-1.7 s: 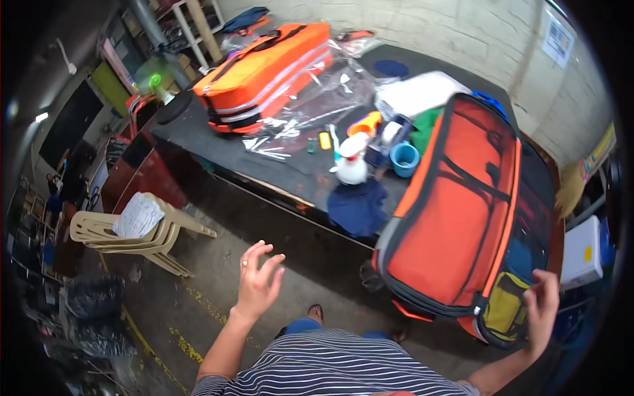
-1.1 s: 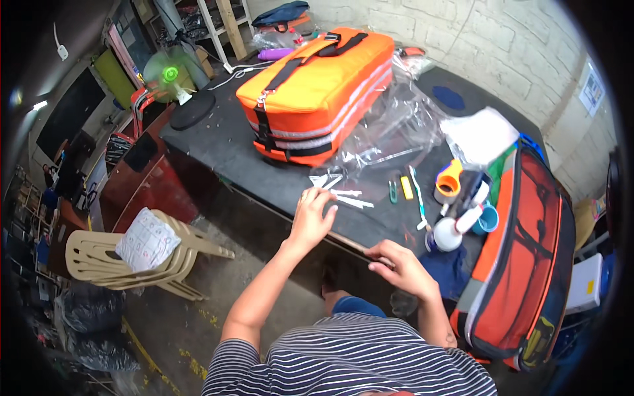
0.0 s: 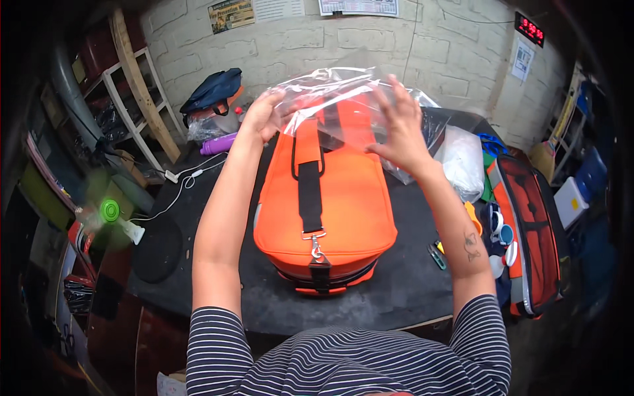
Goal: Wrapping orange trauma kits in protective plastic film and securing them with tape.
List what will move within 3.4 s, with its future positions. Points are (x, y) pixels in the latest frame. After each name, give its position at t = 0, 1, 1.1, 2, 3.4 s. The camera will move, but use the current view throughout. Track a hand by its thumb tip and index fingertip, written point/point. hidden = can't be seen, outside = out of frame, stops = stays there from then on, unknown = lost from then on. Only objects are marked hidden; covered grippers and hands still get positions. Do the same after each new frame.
large clear plastic bag: (342, 107) (355, 177) (335, 187) (296, 247) (298, 265)
white bundle of plastic bags: (462, 160) (462, 160) (462, 160) (462, 166) (427, 125)
left hand: (282, 91)/(283, 88) (276, 153)/(274, 107) (247, 157)/(233, 121) (147, 308)/(132, 302) (165, 331)/(148, 321)
right hand: (369, 139)/(374, 90) (367, 183)/(371, 147) (378, 204)/(382, 178) (470, 173)/(482, 173) (441, 106)/(449, 104)

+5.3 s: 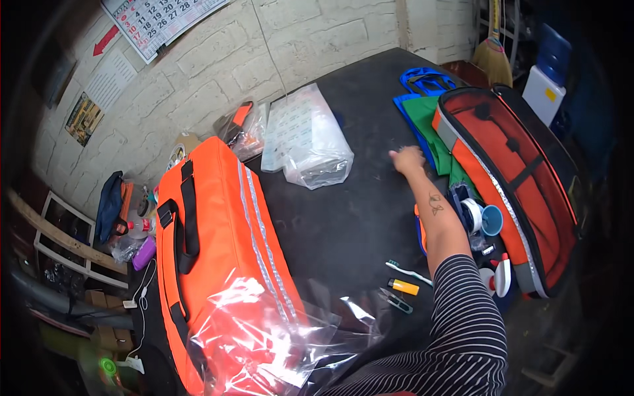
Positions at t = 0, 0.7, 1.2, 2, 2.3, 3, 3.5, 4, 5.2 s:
large clear plastic bag: (282, 342) (286, 329) (287, 349) (268, 370) (284, 376) (290, 381) (307, 379) (307, 375) (317, 373)
white and teal toothbrush: (408, 272) (408, 272) (408, 272) (408, 272) (416, 263) (429, 265) stops
yellow lighter: (404, 287) (404, 287) (404, 287) (404, 287) (409, 267) (421, 264) stops
green thread snips: (397, 302) (397, 302) (397, 302) (397, 306) (403, 273) (411, 272) stops
orange thread scraps: hidden hidden hidden (461, 333) (461, 333) (461, 333) (463, 331) (465, 351) hidden
left hand: outside outside (107, 364)/(98, 363) (115, 351)/(105, 348) (139, 385)/(131, 385) (158, 381)/(151, 380) (158, 373)/(154, 372) stops
right hand: (391, 153)/(407, 152) (366, 159)/(390, 149) (323, 308)/(339, 288) (379, 322)/(391, 304) (409, 272)/(419, 263) (372, 292)/(397, 270) (470, 336)/(468, 335) (478, 352)/(477, 357) (473, 323)/(478, 317)

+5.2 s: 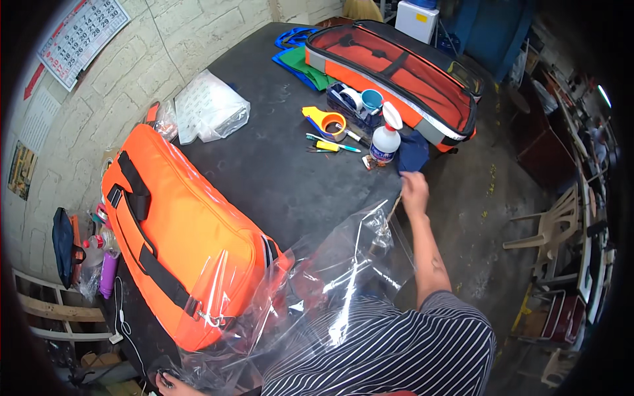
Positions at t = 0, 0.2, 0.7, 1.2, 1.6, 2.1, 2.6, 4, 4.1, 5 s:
large clear plastic bag: (302, 297) (298, 298) (290, 300) (291, 301) (271, 302) (226, 207) (209, 205) (239, 277) (236, 272) (223, 287)
left hand: (162, 372)/(159, 376) (161, 371)/(159, 373) (142, 366)/(141, 368) (149, 371)/(144, 372) (139, 324)/(94, 330) (84, 185)/(54, 175) (92, 228)/(60, 223) (271, 242)/(262, 256) (238, 225)/(235, 237) (236, 275)/(222, 265)
right hand: (405, 181)/(406, 174) (379, 170)/(378, 167) (448, 230)/(466, 215) (369, 163)/(369, 156) (355, 129)/(354, 126) (209, 163)/(187, 124) (191, 60)/(208, 71) (260, 225)/(262, 250) (265, 235)/(275, 259) (243, 236)/(240, 231)

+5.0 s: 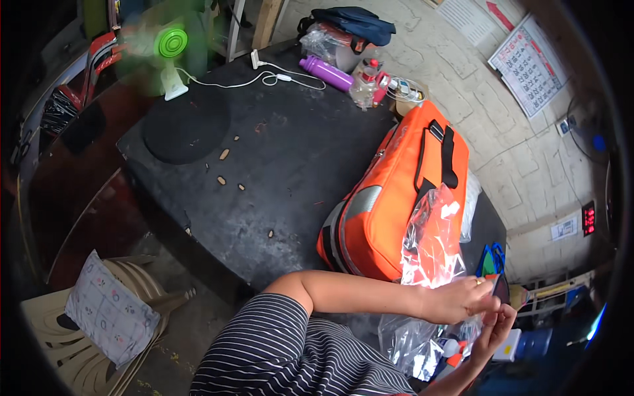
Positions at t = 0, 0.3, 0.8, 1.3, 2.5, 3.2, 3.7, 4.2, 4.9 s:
large clear plastic bag: (426, 277) (423, 261) (422, 265) (443, 252) (448, 235) (484, 256) (512, 263) (496, 246) (482, 164)
left hand: (478, 311)/(485, 305) (484, 288)/(476, 276) (479, 280)/(472, 267) (462, 183)/(468, 157) (433, 161)/(449, 141) (484, 173)/(490, 163) (486, 172)/(488, 174) (456, 153)/(454, 142) (395, 116)/(402, 114)
right hand: (494, 313)/(493, 310) (480, 305)/(489, 291) (493, 283)/(503, 273) (503, 289)/(500, 277) (516, 257)/(524, 229) (525, 235)/(535, 199) (584, 280)/(592, 259) (539, 278)/(565, 242) (489, 244)/(488, 235)

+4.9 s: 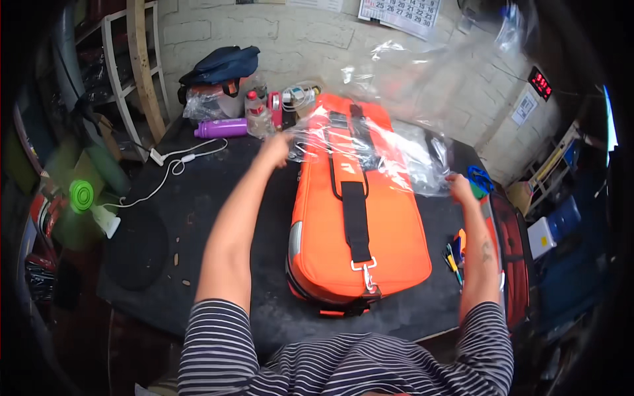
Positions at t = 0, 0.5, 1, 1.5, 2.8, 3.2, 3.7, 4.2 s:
orange trauma kit bag with shoulder strap: (357, 206) (373, 224) (400, 295) (365, 251) (401, 242) (394, 230) (393, 240) (388, 270)
large clear plastic bag: (396, 119) (373, 157) (393, 246) (427, 69) (355, 148) (359, 134) (365, 158) (366, 189)
left hand: (286, 136)/(292, 128) (309, 207)/(312, 200) (330, 310)/(334, 307) (306, 70)/(312, 52) (290, 224)/(292, 224) (306, 191)/(306, 152) (316, 232)/(327, 222) (322, 269)/(316, 259)
right hand: (454, 181)/(448, 173) (428, 217)/(422, 212) (479, 312)/(469, 298) (523, 160)/(523, 161) (443, 185)/(447, 175) (433, 192)/(437, 177) (455, 235)/(451, 236) (469, 277)/(468, 278)

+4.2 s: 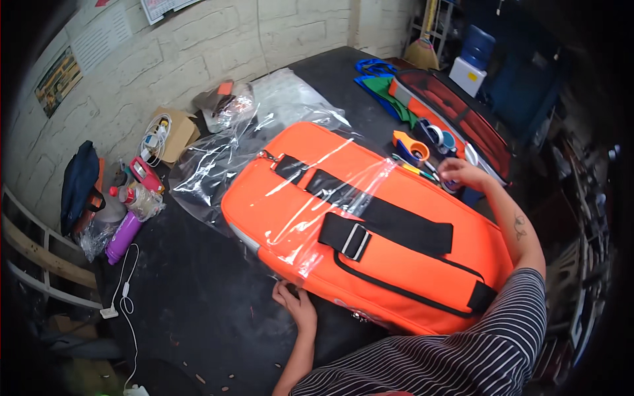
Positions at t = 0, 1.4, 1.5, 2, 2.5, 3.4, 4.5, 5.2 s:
orange trauma kit bag with shoulder strap: (362, 233) (332, 227) (333, 227) (359, 208) (366, 236) (386, 256) (371, 232) (393, 197)
large clear plastic bag: (277, 178) (286, 131) (287, 131) (308, 90) (333, 187) (323, 175) (334, 189) (347, 135)
left hand: (303, 284)/(291, 279) (241, 203)/(244, 208) (239, 200)/(243, 206) (224, 185)/(234, 190) (301, 337)/(299, 341) (309, 243)/(298, 225) (293, 292)/(297, 287) (385, 310)/(330, 234)
right hand: (445, 178)/(443, 179) (363, 163)/(362, 159) (363, 160)/(362, 156) (394, 148)/(395, 146) (463, 243)/(458, 239) (426, 321)/(424, 245) (440, 326)/(426, 308) (421, 274)/(427, 255)

